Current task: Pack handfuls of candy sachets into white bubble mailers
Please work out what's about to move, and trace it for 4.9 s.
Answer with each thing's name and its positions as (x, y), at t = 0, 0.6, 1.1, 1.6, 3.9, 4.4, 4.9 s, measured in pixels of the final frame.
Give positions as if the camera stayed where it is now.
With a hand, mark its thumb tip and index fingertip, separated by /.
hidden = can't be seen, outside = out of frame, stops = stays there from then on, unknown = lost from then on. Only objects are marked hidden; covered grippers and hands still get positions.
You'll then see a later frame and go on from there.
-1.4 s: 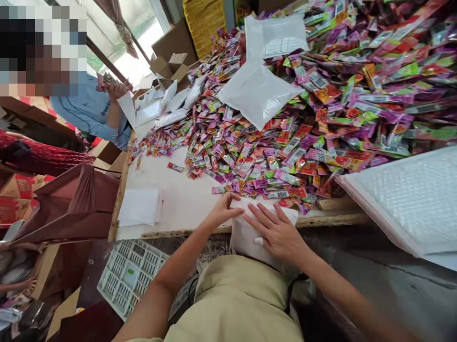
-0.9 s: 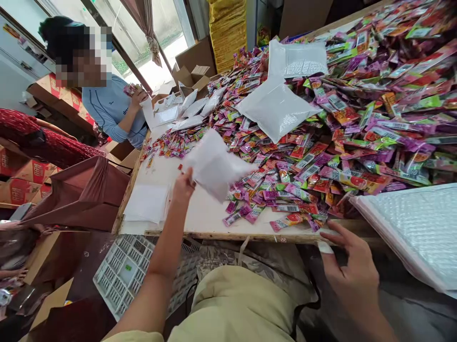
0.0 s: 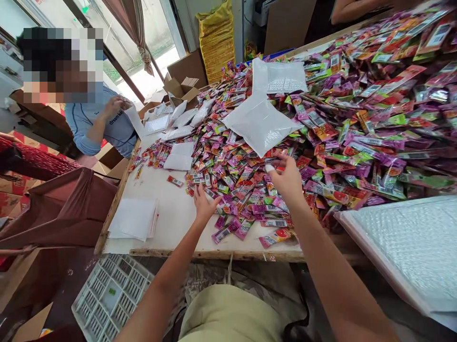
filled white bubble mailer: (260, 124) (246, 111) (184, 145) stops
filled white bubble mailer: (280, 77) (280, 77) (277, 69) (280, 73) (197, 119) stops
left hand: (220, 196)/(202, 183) (222, 190)/(207, 179) (221, 189)/(207, 179) (221, 191)/(208, 180) (214, 191)/(205, 182) (215, 191)/(205, 182) (212, 201)/(208, 191)
right hand: (266, 165)/(277, 155) (267, 108)/(268, 105) (250, 87)/(262, 74) (259, 87)/(262, 84) unknown

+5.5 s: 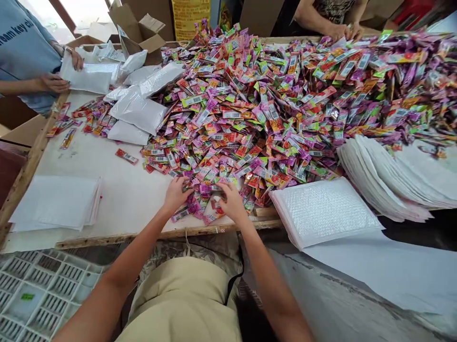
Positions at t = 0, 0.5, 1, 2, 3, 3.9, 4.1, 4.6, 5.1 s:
large handful of colorful candy sachets: hidden (259, 154) (207, 162) (214, 177) hidden hidden hidden hidden hidden
small bunch of candy sachets: hidden hidden hidden hidden (167, 183) (178, 205) (168, 205) (173, 207) (173, 208)
small bunch of candy sachets: hidden hidden hidden hidden hidden (207, 207) (220, 207) (214, 200) (207, 181)
left hand: (191, 189)/(187, 178) (213, 205)/(202, 176) unknown
right hand: (220, 195)/(217, 183) (247, 165)/(259, 152) (212, 177)/(207, 159) (231, 181)/(223, 165) (225, 208)/(222, 202) (211, 215)/(211, 208) (219, 214)/(217, 205) (215, 204)/(212, 200) (209, 187)/(207, 185)

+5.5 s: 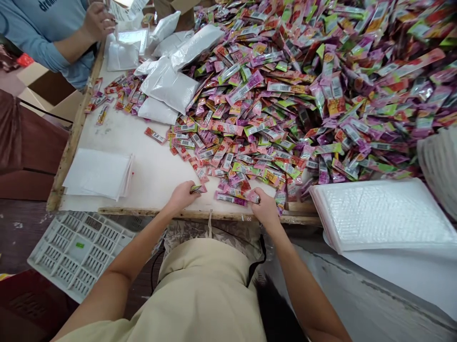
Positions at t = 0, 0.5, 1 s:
small bunch of candy sachets: (198, 189) (191, 187) (192, 165)
small bunch of candy sachets: (251, 196) (246, 188) (229, 195)
left hand: (198, 193)/(193, 192) (200, 192)/(195, 189) (198, 169)/(189, 168)
right hand: (249, 199)/(250, 198) (250, 195)/(248, 191) (236, 203)/(234, 198)

